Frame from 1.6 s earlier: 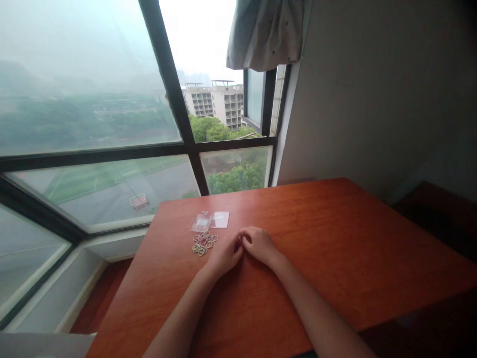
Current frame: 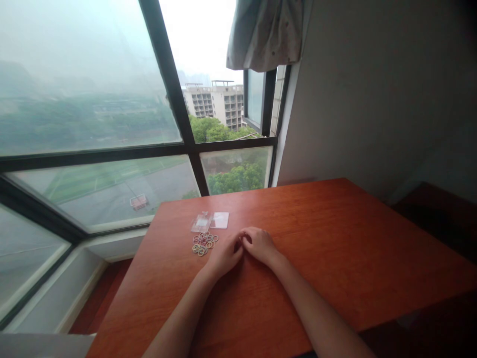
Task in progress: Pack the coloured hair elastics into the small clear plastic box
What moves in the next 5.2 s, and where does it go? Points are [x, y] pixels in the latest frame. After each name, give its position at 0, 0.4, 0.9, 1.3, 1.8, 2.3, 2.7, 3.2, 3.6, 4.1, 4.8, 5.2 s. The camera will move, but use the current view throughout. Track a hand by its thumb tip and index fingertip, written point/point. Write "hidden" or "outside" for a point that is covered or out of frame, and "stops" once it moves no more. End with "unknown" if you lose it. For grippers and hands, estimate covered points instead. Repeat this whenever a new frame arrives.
small clear plastic box with hinged lid: [209, 221] [209, 221] [209, 221] [209, 221] [214, 222] [248, 226] [247, 228] [239, 229] stops
bunch of coloured hair elastics: [203, 244] [203, 244] [203, 244] [203, 244] [209, 242] [238, 245] [237, 256] [236, 255] [236, 255] [241, 253] stops
left hand: [240, 248]/[250, 237] [239, 248]/[249, 237] [240, 249]/[251, 239] [195, 223]/[196, 219] [204, 227]/[203, 226] [243, 242]/[243, 234] [236, 239]/[239, 235] [225, 240]/[228, 242] [223, 249]/[224, 249] [236, 254]/[238, 257] [231, 254]/[233, 259] [238, 261]/[240, 258]
right hand: [245, 239]/[241, 238] [245, 239]/[241, 238] [245, 239]/[240, 238] [235, 233]/[232, 228] [229, 230]/[229, 229] [265, 226]/[265, 229] [263, 228]/[264, 230] [257, 232]/[255, 233] [247, 242]/[246, 243] [249, 247]/[245, 246] [255, 237]/[251, 235] [252, 253]/[246, 250]

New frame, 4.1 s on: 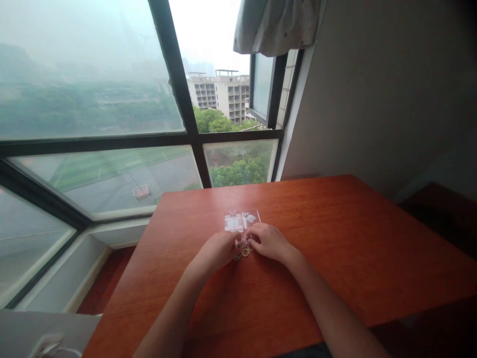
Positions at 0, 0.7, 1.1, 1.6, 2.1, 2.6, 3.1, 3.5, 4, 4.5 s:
left hand: [238, 246]/[240, 249] [233, 246]/[234, 251] [240, 254]/[242, 251] [232, 236]/[234, 231] [235, 239]/[239, 233] [240, 253]/[238, 250] [233, 245]/[234, 249] [232, 242]/[233, 245] [232, 245]/[235, 249] [231, 241]/[232, 246]
right hand: [251, 240]/[247, 239] [257, 230]/[253, 228] [254, 246]/[248, 243] [256, 232]/[251, 230] [257, 232]/[254, 234] [256, 247]/[250, 243] [254, 239]/[250, 240] [250, 245]/[247, 243] [253, 241]/[252, 241] [253, 240]/[252, 241]

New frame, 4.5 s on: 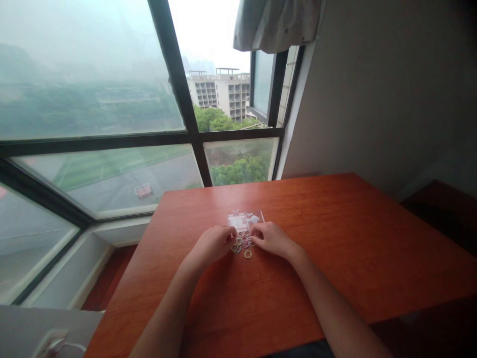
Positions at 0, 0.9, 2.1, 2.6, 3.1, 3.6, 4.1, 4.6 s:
left hand: [231, 239]/[232, 244] [238, 234]/[239, 237] [226, 219]/[227, 219] [241, 229]/[243, 228] [241, 232]/[243, 233] [227, 217]/[228, 218] [226, 217]/[228, 215] [233, 226]/[237, 226]
right hand: [254, 238]/[252, 239] [248, 235]/[247, 234] [250, 238]/[248, 238] [247, 229]/[246, 230] [247, 229]/[246, 229] [247, 239]/[241, 238] stops

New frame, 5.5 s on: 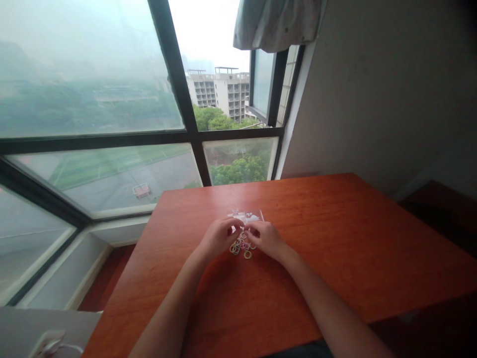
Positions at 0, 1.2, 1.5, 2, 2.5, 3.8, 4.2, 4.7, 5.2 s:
left hand: [238, 231]/[243, 231] [225, 220]/[229, 219] [230, 222]/[233, 222] [237, 228]/[241, 229] [238, 230]/[241, 231] [231, 223]/[234, 223] [234, 226]/[238, 225] [236, 229]/[239, 229] [236, 230]/[240, 230]

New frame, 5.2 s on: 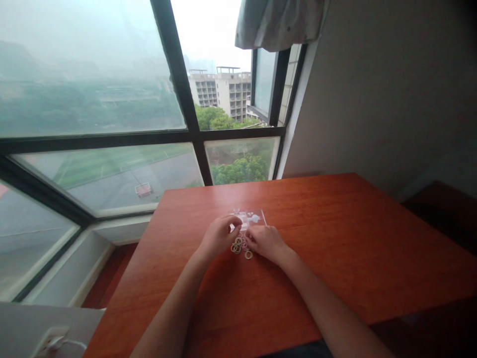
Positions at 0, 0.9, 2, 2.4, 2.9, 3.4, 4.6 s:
left hand: [237, 229]/[241, 229] [239, 230]/[242, 231] [239, 229]/[242, 230] [237, 231]/[240, 231] [243, 228]/[247, 229] [230, 217]/[232, 217] [233, 222]/[235, 221]
right hand: [247, 236]/[249, 239] [248, 234]/[250, 238] [249, 234]/[249, 233] [247, 234]/[252, 237] [248, 232]/[248, 234] [260, 234]/[259, 235] [247, 236]/[249, 239]

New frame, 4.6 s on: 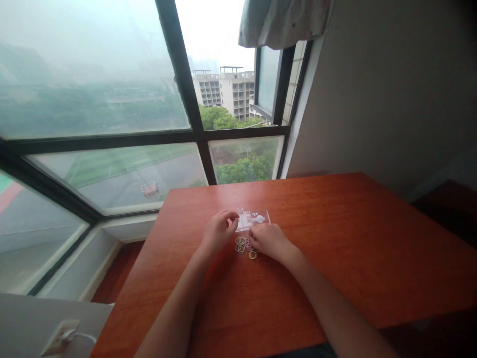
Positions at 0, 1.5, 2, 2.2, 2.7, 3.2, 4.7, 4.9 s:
left hand: [236, 221]/[239, 220] [232, 215]/[233, 215] [233, 218]/[235, 217] [234, 217]/[236, 217] [237, 219]/[239, 219] [241, 223]/[242, 224] [234, 242]/[238, 243] [234, 243]/[237, 245]
right hand: [251, 235]/[253, 238] [248, 238]/[248, 238] [249, 236]/[249, 237] [250, 238]/[250, 238] [251, 231]/[252, 233] [255, 227]/[253, 226] [263, 247]/[259, 247] [260, 244]/[256, 244]

